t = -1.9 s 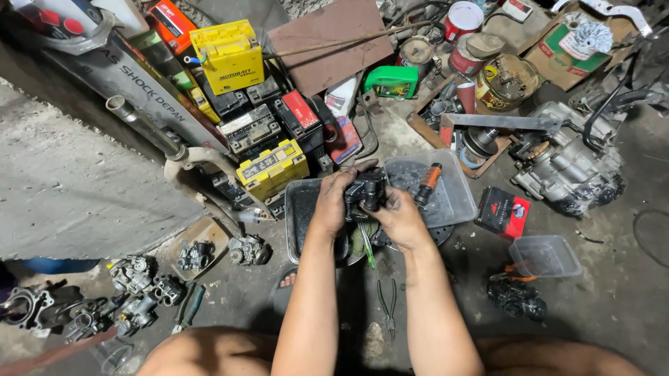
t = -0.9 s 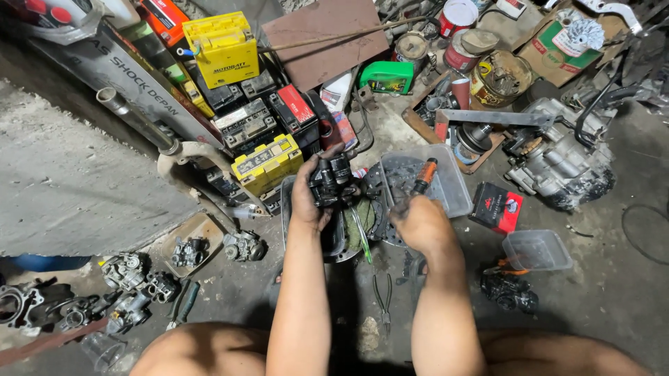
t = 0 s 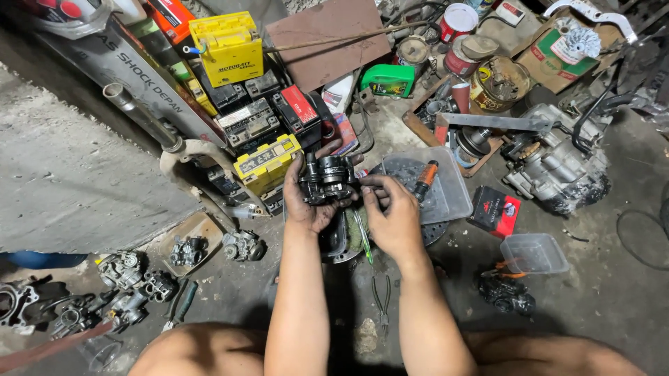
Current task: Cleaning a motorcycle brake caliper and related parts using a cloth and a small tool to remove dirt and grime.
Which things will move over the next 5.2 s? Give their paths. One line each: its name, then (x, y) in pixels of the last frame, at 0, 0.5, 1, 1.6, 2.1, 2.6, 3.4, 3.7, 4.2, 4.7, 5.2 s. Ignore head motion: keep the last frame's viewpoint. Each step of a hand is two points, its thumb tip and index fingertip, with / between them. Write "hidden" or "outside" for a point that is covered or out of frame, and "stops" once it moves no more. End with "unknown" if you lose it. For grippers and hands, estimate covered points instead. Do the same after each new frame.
black brake caliper: (328, 179) (341, 182) (347, 185) (351, 186) (354, 189) (352, 184) (353, 180) (360, 184) (375, 191) (378, 192) (383, 190)
left hand: (296, 154)/(336, 141) (321, 170)/(347, 146) (331, 178)/(354, 147) (345, 186)/(359, 158) (346, 184)/(360, 160) (339, 179)/(359, 157) (339, 182)/(355, 150) (321, 158)/(357, 155) (358, 165)/(377, 173) (369, 176)/(378, 174) (374, 171)/(372, 166)
right hand: (368, 192)/(363, 183) (365, 192)/(361, 182) (362, 202)/(370, 194) (354, 202)/(359, 192) (353, 197)/(359, 190) (362, 198)/(371, 194) (368, 196)/(370, 189) (366, 200)/(374, 192) (369, 208)/(378, 204) (370, 208)/(381, 213) (367, 201)/(377, 176)

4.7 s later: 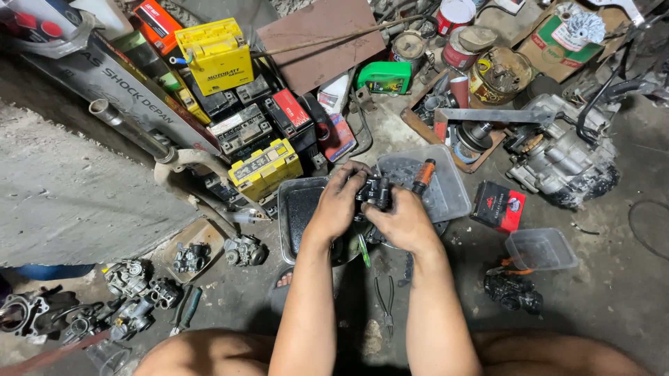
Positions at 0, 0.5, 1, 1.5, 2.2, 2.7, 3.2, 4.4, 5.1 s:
black brake caliper: (373, 193) (377, 192) (377, 191) (376, 192) (370, 191) (342, 184) (346, 184) (346, 183) (344, 178)
left hand: (363, 177)/(373, 175) (367, 173)/(365, 167) (364, 177)/(356, 167) (362, 178)/(358, 171) (353, 178)/(354, 171) (328, 161)/(349, 155) (323, 162)/(357, 155) (329, 161)/(354, 167) (320, 159)/(343, 161)
right hand: (365, 210)/(378, 215) (362, 203)/(373, 177) (360, 204)/(371, 177) (360, 207)/(370, 180) (357, 207)/(365, 176) (367, 206)/(371, 185) (352, 214)/(367, 192) (352, 211)/(365, 182) (347, 226)/(351, 191)

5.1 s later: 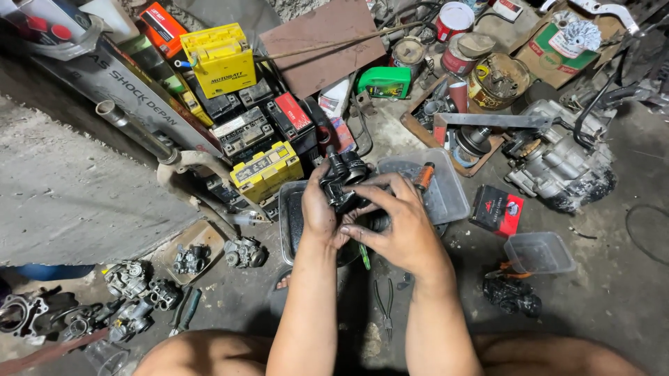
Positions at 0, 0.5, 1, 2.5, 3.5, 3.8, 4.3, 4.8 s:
black brake caliper: (343, 181) (340, 182) (338, 183) (320, 180) (293, 174) (285, 175) (288, 177) (302, 180)
green-handled toothbrush: (365, 256) (365, 256) (365, 256) (364, 258) (344, 228) (348, 209) (362, 177) (363, 193)
left hand: (319, 162)/(342, 164) (318, 164)/(345, 167) (323, 163)/(339, 166) (282, 153)/(328, 148) (254, 162)/(290, 152) (239, 156)/(284, 141) (252, 162)/(298, 149) (270, 165)/(316, 155)
right hand: (346, 228)/(349, 193) (341, 228)/(343, 195) (342, 225)/(343, 196) (361, 241)/(369, 236) (350, 236)/(346, 221) (358, 215)/(356, 207) (383, 185)/(375, 182) (379, 200)/(375, 194)

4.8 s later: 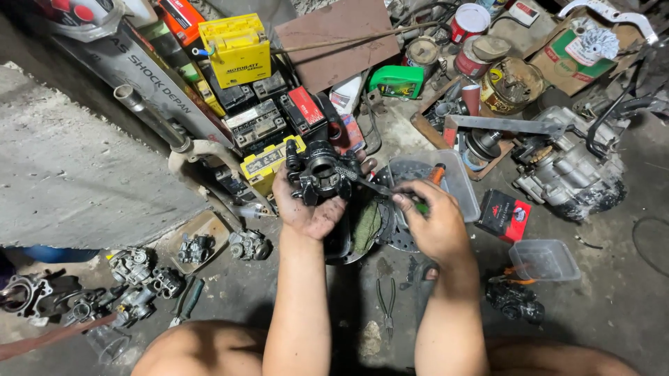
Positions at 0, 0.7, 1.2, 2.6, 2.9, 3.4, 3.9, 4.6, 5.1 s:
black brake caliper: (319, 173) (318, 173) (334, 178) (351, 190) (353, 190) (350, 186) (347, 175) (344, 173) (356, 181)
green-handled toothbrush: (380, 189) (384, 187) (391, 192) (397, 196) (388, 198) (387, 201) (394, 197) (365, 184) (389, 194)
left hand: (288, 157)/(335, 149) (289, 154)/(330, 148) (311, 159)/(342, 161) (340, 163)/(353, 171) (331, 161)/(345, 171) (326, 153)/(339, 161) (314, 155)/(341, 160) (303, 159)/(334, 148) (318, 159)/(352, 156)
right hand: (395, 197)/(392, 191) (401, 194)/(400, 190) (412, 197)/(411, 190) (422, 202)/(420, 195) (412, 202)/(411, 196) (413, 204)/(408, 199) (416, 207)/(413, 200) (388, 193)/(389, 192) (407, 204)/(412, 199)

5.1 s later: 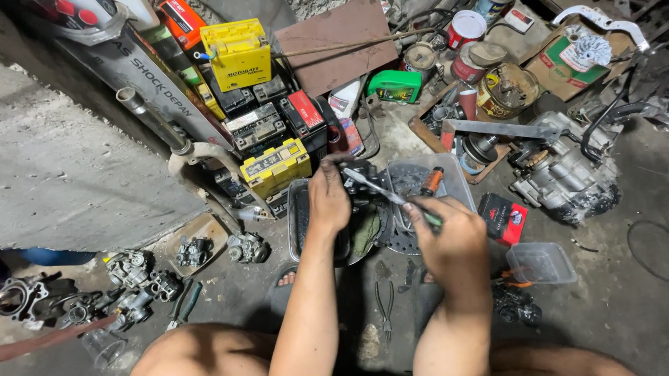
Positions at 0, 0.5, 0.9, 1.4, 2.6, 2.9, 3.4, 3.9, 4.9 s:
black brake caliper: (358, 183) (378, 213) (381, 212) (380, 210) (380, 212) (378, 206) (378, 203) (384, 206) (362, 194)
green-handled toothbrush: (390, 196) (400, 202) (419, 218) (424, 221) (412, 209) (419, 206) (432, 208) (430, 205) (416, 199)
left hand: (319, 162)/(353, 159) (397, 236)/(383, 211) (403, 253)/(385, 177) (400, 251)/(378, 169) (399, 245)/(381, 167) (397, 244)/(378, 157) (396, 245)/(376, 159) (398, 244)/(385, 158) (382, 231)/(357, 148)
right hand: (408, 206)/(412, 202) (420, 211)/(420, 206) (442, 225)/(438, 221) (447, 230)/(445, 225) (435, 216)/(433, 213) (442, 215)/(440, 213) (453, 218)/(452, 214) (450, 214)/(452, 210) (438, 211)/(436, 206)

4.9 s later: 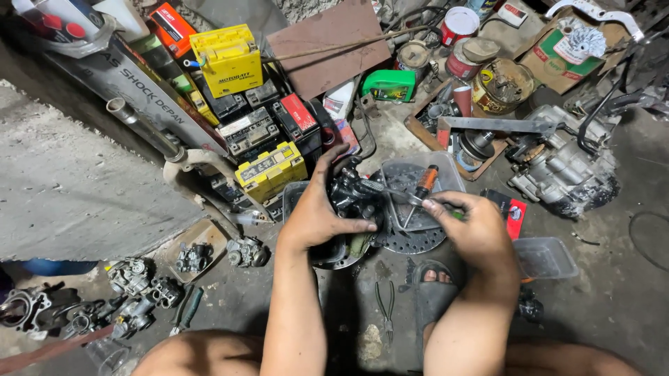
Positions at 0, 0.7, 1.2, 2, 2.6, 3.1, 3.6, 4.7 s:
black brake caliper: (352, 194) (351, 193) (315, 177) (294, 170) (313, 171) (379, 174) (426, 172) (397, 189)
green-handled toothbrush: (408, 197) (394, 206) (383, 195) (354, 206) (367, 204) hidden hidden (369, 207)
left hand: (373, 231)/(346, 149) (366, 231)/(342, 148) (323, 205)/(308, 141) (240, 162)/(298, 150) (263, 153)/(310, 150) (395, 149)/(377, 147) (446, 183)/(423, 158) (377, 147)/(371, 146)
right hand: (429, 209)/(428, 203) (417, 213)/(413, 205) (405, 203)/(403, 199) (363, 237)/(370, 204) (368, 234)/(372, 209) (368, 234)/(367, 234) (376, 229)/(374, 228) (359, 219)/(362, 215)

